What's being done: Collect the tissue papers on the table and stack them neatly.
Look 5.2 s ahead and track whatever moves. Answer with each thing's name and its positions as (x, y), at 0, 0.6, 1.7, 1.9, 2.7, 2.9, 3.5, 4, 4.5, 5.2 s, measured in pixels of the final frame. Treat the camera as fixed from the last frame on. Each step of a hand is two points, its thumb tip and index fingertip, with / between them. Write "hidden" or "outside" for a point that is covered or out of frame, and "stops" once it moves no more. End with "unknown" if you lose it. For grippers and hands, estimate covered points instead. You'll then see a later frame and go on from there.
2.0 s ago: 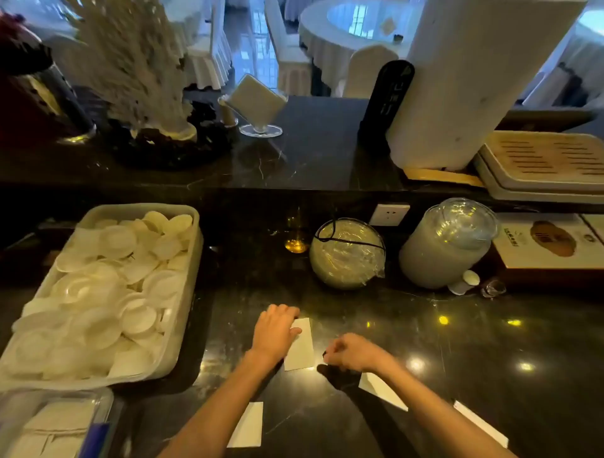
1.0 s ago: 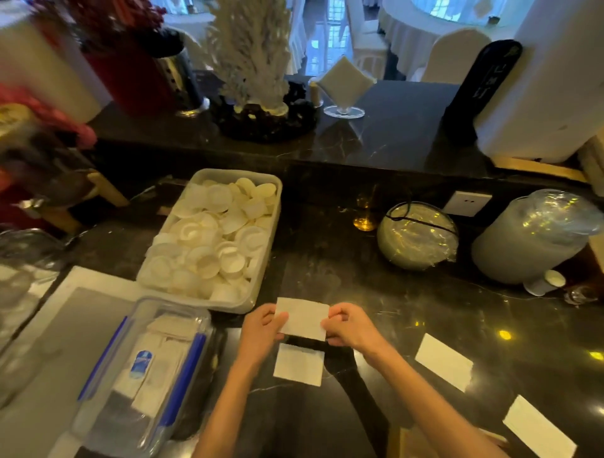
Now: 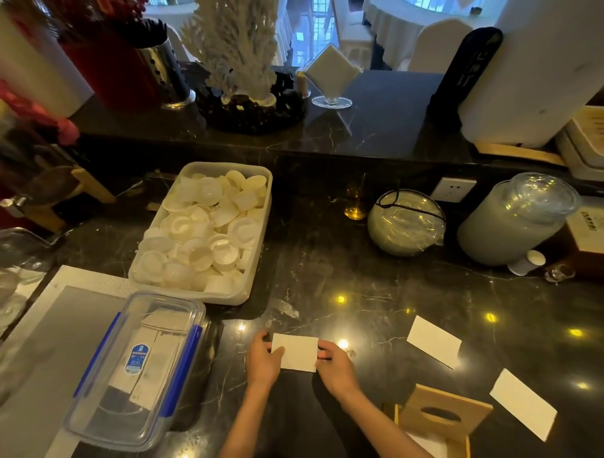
white folded tissue paper: (295, 352) (290, 378) (442, 337) (440, 339) (502, 373) (530, 392) (536, 400) (526, 413) outside outside
left hand: (281, 350)/(268, 333) (280, 378)/(282, 365) (422, 326)/(432, 325) (420, 328)/(431, 325) (497, 352)/(503, 348) (524, 365)/(530, 364) (525, 383)/(530, 375) (514, 406)/(506, 379) outside/(551, 451) outside
right hand: (319, 364)/(314, 345) (303, 391)/(315, 364) (455, 350)/(458, 341) (455, 355)/(460, 344) (503, 387)/(510, 379) (541, 414)/(541, 406) (566, 431)/(558, 418) (555, 451)/(551, 429) outside outside

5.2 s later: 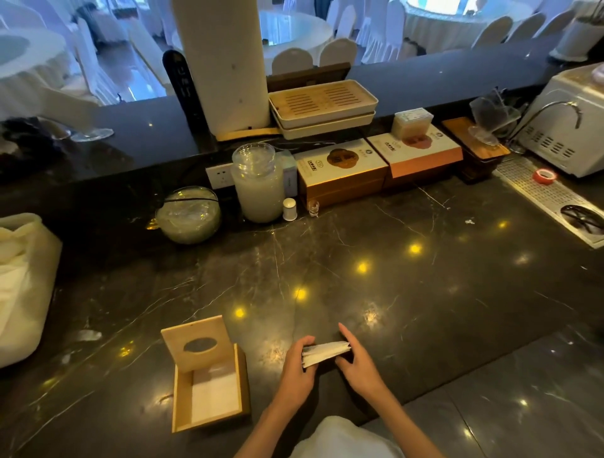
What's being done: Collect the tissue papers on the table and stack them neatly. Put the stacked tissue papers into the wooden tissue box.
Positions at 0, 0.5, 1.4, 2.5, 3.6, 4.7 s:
white folded tissue paper: (325, 353) (323, 345) (321, 347) (323, 364) (197, 380) (203, 396)
left hand: (316, 364)/(316, 341) (312, 352)/(319, 334) (314, 358)/(317, 335) (311, 360)/(310, 352) (168, 414)/(173, 393) (175, 412)/(178, 388)
right hand: (338, 361)/(339, 325) (336, 345)/(337, 310) (342, 354)/(336, 328) (337, 364)/(331, 348) (200, 368)/(187, 365) (196, 398)/(208, 378)

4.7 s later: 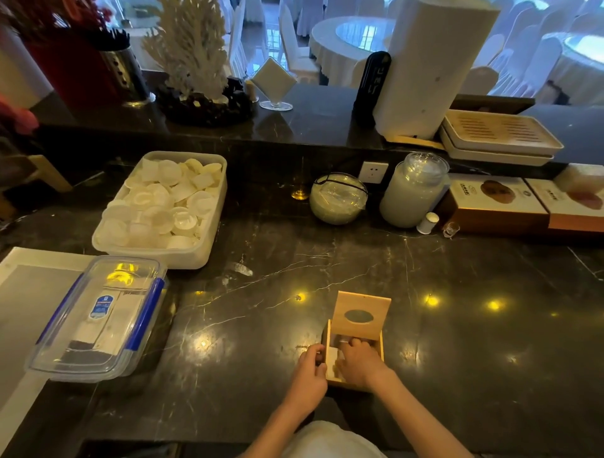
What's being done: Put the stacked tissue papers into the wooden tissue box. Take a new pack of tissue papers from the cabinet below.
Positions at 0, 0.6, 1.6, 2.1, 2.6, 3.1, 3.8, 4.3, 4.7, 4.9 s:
white folded tissue paper: (335, 360) (342, 360) (348, 365) stops
thick stack of white tissues: hidden hidden hidden hidden hidden hidden (156, 397) (164, 387) outside outside
left hand: (324, 363)/(327, 345) (323, 364)/(328, 346) (315, 365)/(318, 349) (284, 406)/(272, 367) outside outside (148, 441)/(148, 426) (162, 399)/(171, 395) outside outside
right hand: (338, 360)/(343, 347) (323, 372)/(329, 369) (337, 390)/(349, 345) (377, 415)/(393, 375) outside outside (177, 448)/(178, 442) (176, 410)/(179, 409) outside/(207, 444) outside

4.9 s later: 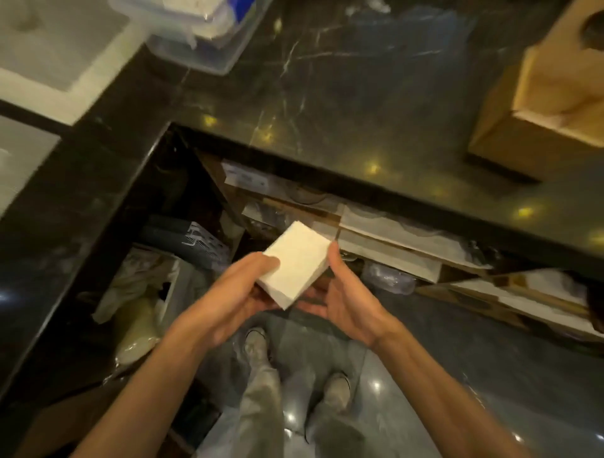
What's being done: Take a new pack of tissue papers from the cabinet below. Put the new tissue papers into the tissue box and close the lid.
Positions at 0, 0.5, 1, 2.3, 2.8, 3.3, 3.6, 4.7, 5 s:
thick stack of white tissues: (294, 263) (427, 235) outside (372, 79) (384, 70) (491, 17) outside (548, 115) (561, 118)
left hand: (274, 264)/(286, 260) (394, 216)/(374, 186) (359, 26)/outside (352, 102)/(361, 57) (372, 67)/(369, 57) (492, 10)/(486, 22) outside (517, 122)/(523, 71) (539, 124)/(528, 84)
right hand: (330, 247)/(308, 250) (467, 276)/(473, 196) (406, 31)/outside (380, 110)/(400, 77) (402, 82)/(407, 79) (511, 24)/(490, 31) (575, 40)/outside (558, 90)/(524, 105) (562, 95)/(541, 109)

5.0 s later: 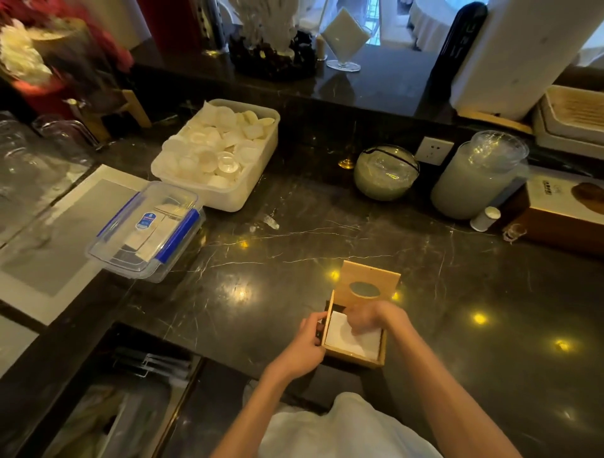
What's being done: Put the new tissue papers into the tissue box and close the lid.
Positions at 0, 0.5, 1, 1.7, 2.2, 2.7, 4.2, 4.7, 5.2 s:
thick stack of white tissues: (353, 337) (353, 341) (353, 340) (365, 340) (360, 339) (357, 339) (362, 334) stops
left hand: (328, 349)/(331, 314) (328, 352)/(330, 317) (335, 347)/(332, 320) (345, 330)/(352, 307) (346, 339)/(343, 322) (351, 329)/(342, 318) (340, 336)/(336, 295) (341, 271)/(347, 262) (341, 331)/(347, 326)
right hand: (352, 322)/(353, 321) (345, 332)/(344, 323) (340, 333)/(343, 326) (379, 317)/(374, 312) (357, 329)/(368, 322) (356, 323)/(371, 329) (358, 352)/(364, 330) (406, 290)/(400, 280) (375, 326)/(369, 328)

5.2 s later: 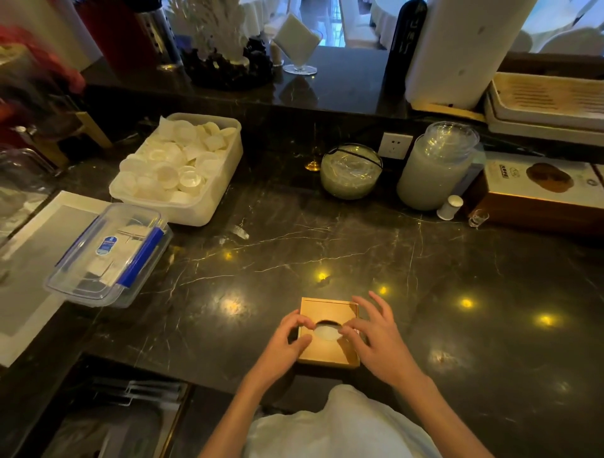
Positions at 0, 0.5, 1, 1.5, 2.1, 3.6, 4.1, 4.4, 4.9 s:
left hand: (312, 337)/(317, 331) (310, 338)/(315, 330) (310, 336)/(315, 328) (309, 336)/(316, 329) (324, 334)/(328, 321) (322, 313)/(324, 322) (321, 315)/(321, 321) (321, 314)/(321, 321) (314, 309)/(314, 295)
right hand: (343, 328)/(339, 330) (316, 332)/(322, 332) (323, 333)/(322, 327) (321, 331)/(320, 327) (338, 338)/(336, 336) (326, 313)/(334, 331) (336, 315)/(337, 327) (336, 312)/(335, 323) (352, 309)/(348, 293)

